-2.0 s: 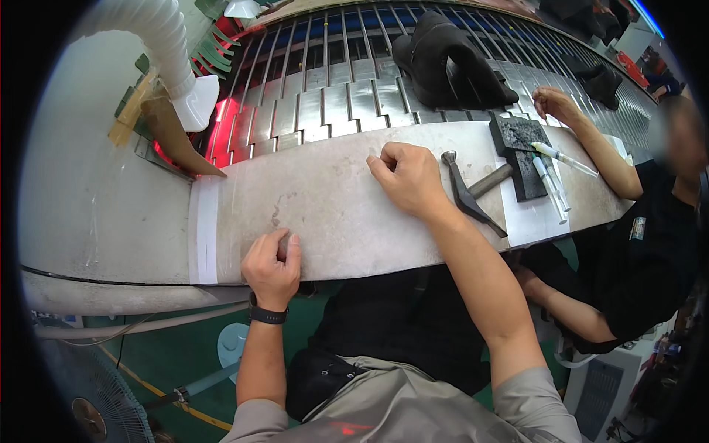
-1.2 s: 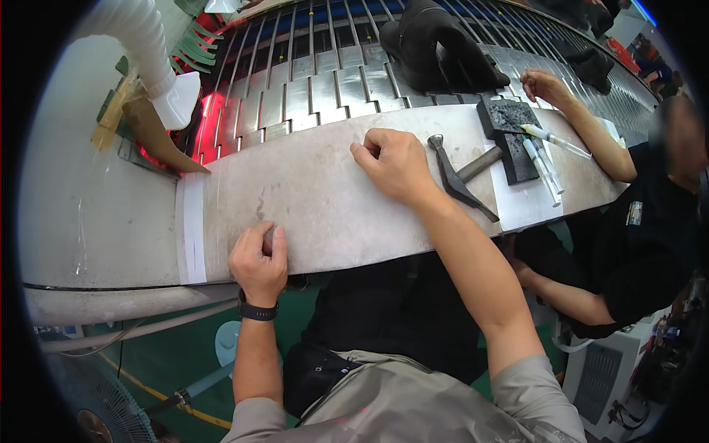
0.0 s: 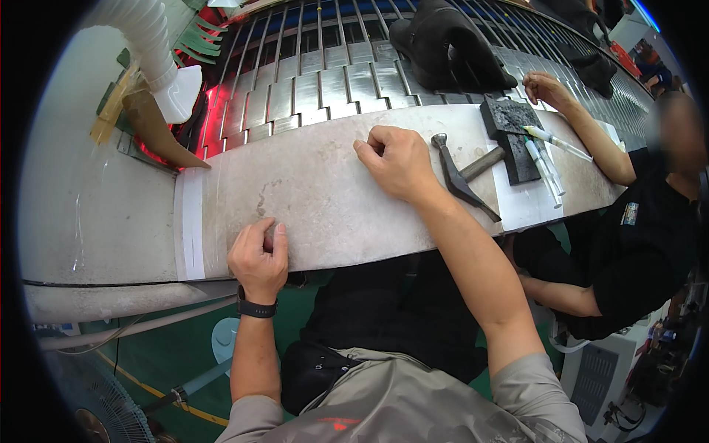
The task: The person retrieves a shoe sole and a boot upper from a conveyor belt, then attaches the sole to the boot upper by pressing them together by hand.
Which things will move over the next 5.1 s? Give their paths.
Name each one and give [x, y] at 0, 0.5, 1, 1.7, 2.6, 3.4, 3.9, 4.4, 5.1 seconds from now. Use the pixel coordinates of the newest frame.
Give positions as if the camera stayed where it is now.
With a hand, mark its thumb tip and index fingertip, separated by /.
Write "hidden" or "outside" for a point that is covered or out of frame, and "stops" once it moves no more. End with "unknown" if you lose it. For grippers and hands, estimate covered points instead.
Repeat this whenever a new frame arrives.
right hand: [359, 141]/[375, 152] [356, 141]/[373, 151] [352, 142]/[369, 152] [348, 141]/[366, 151] [343, 145]/[360, 154] [334, 146]/[351, 157] [330, 148]/[348, 158] [328, 149]/[346, 159] [324, 150]/[341, 161]

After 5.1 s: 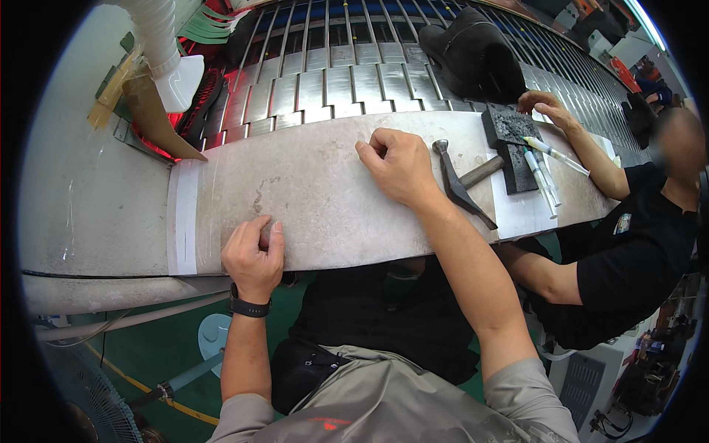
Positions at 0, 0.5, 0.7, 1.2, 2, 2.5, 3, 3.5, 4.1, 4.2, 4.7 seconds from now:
left hand: [273, 222]/[268, 215] [272, 222]/[266, 217] [270, 220]/[264, 214] [269, 222]/[261, 218] [264, 223]/[258, 218] [262, 224]/[255, 219] [259, 225]/[253, 220] [256, 227]/[250, 221] [254, 226]/[247, 222] stops
right hand: [361, 143]/[375, 157] [358, 142]/[374, 154] [358, 140]/[374, 152] [351, 145]/[366, 156] [346, 145]/[362, 155] [344, 146]/[359, 157] [340, 147]/[356, 158] [337, 148]/[353, 159] [332, 149]/[349, 159] stops

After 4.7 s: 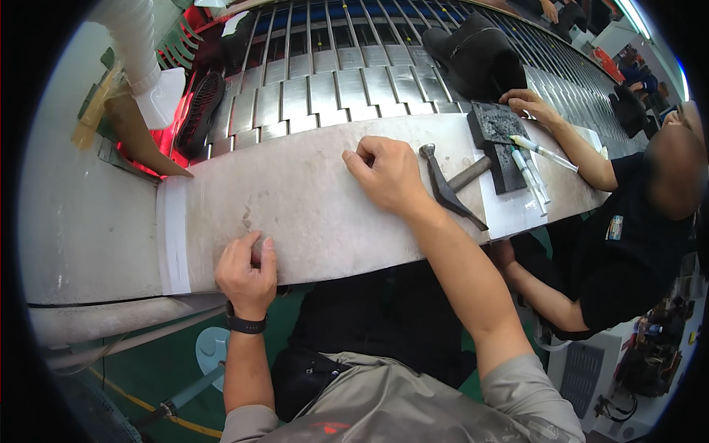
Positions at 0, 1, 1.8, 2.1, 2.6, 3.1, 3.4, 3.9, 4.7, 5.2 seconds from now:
left hand: [265, 239]/[258, 232] [257, 240]/[252, 233] [205, 166]/[196, 157] [213, 131]/[205, 127] [199, 188]/[189, 187] stops
right hand: [348, 152]/[363, 164] [340, 155]/[356, 166] [301, 147]/[302, 149] [215, 147]/[209, 145] [204, 146]/[193, 140] [335, 140]/[355, 147] [338, 149]/[357, 160] [334, 150]/[353, 159] stops

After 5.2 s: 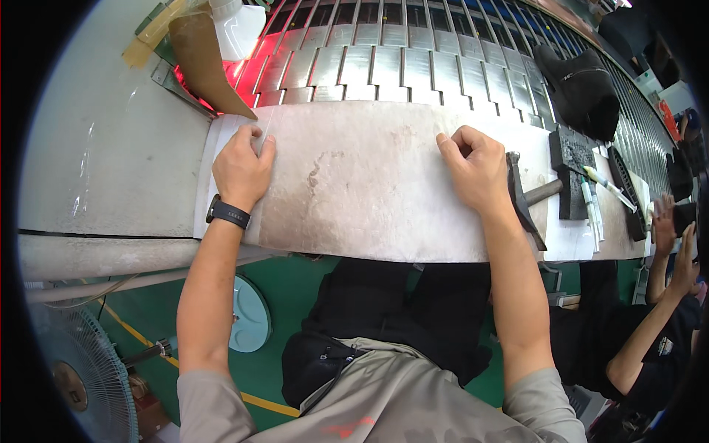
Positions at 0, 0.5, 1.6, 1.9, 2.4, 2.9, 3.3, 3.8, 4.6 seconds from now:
left hand: [269, 136]/[257, 134] [267, 135]/[254, 133] [265, 136]/[252, 135] [268, 134]/[255, 133] [267, 136]/[254, 135] [258, 137]/[246, 136] [261, 138]/[250, 136] [259, 137]/[247, 135] [251, 136]/[240, 137]
right hand: [442, 136]/[456, 152] [441, 134]/[454, 150] [438, 134]/[450, 151] [441, 132]/[454, 148] [440, 133]/[453, 150] [434, 132]/[443, 147] [430, 136]/[439, 149] [428, 135]/[436, 148] [422, 135]/[430, 143]

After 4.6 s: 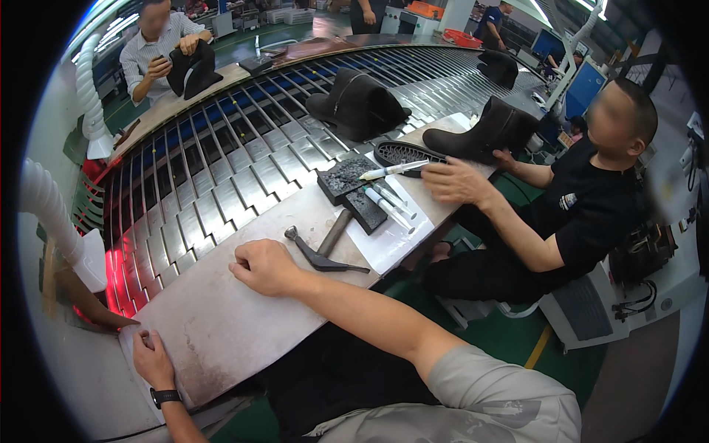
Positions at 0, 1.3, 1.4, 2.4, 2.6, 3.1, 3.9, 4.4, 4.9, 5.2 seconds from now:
black rubber shoe sole: hidden hidden hidden hidden hidden hidden [104, 258] [158, 245] [170, 250] [166, 239]
left hand: [151, 329]/[146, 333] [150, 331]/[144, 334] [151, 331]/[144, 335] [149, 333]/[142, 336] [147, 333]/[140, 336] [158, 293]/[146, 286] [112, 273]/[103, 270] [152, 284]/[131, 254] [174, 288]/[143, 261] [164, 265]/[143, 255]
right hand: [233, 264]/[245, 264] [233, 264]/[249, 266] [233, 263]/[250, 266] [231, 265]/[247, 269] [229, 264]/[245, 268] [265, 308]/[276, 305] [269, 352]/[274, 340] [254, 325]/[267, 320] [255, 310]/[270, 310] [254, 309]/[268, 310]

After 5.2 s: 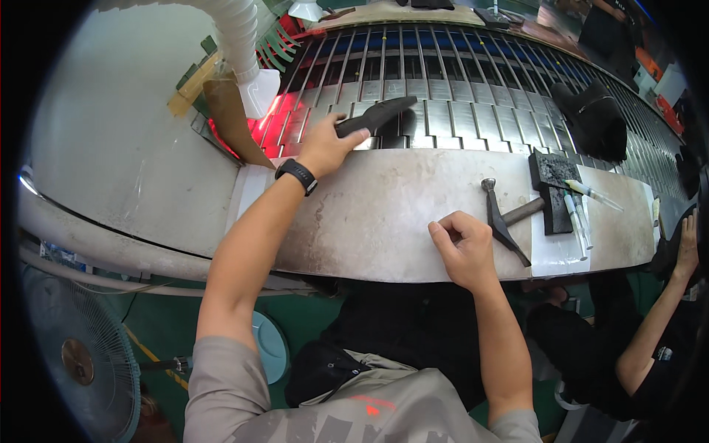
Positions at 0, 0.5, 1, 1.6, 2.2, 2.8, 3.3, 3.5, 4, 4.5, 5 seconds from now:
black rubber shoe sole: [377, 116] [384, 226] [385, 225] [385, 227] [385, 228] [365, 267] [388, 341] [393, 376] [395, 370] [415, 330] [409, 353]
left hand: [365, 135]/[344, 115] [354, 254]/[353, 257] [381, 300]/[354, 245] [365, 269]/[347, 236] [412, 148]/[401, 144] [342, 185]/[330, 200] [368, 272]/[363, 304] [405, 308]/[391, 347] [398, 289]/[388, 334] [360, 289]/[370, 276] [357, 284]/[373, 296]
right hand: [433, 222]/[441, 231] [436, 214]/[446, 224] [435, 219]/[444, 228] [430, 224]/[440, 232] [373, 302]/[385, 261] [396, 326]/[398, 280] [459, 314]/[448, 306] [452, 308]/[426, 313] [444, 302]/[413, 314] [489, 300]/[490, 304] [473, 323]/[483, 314]

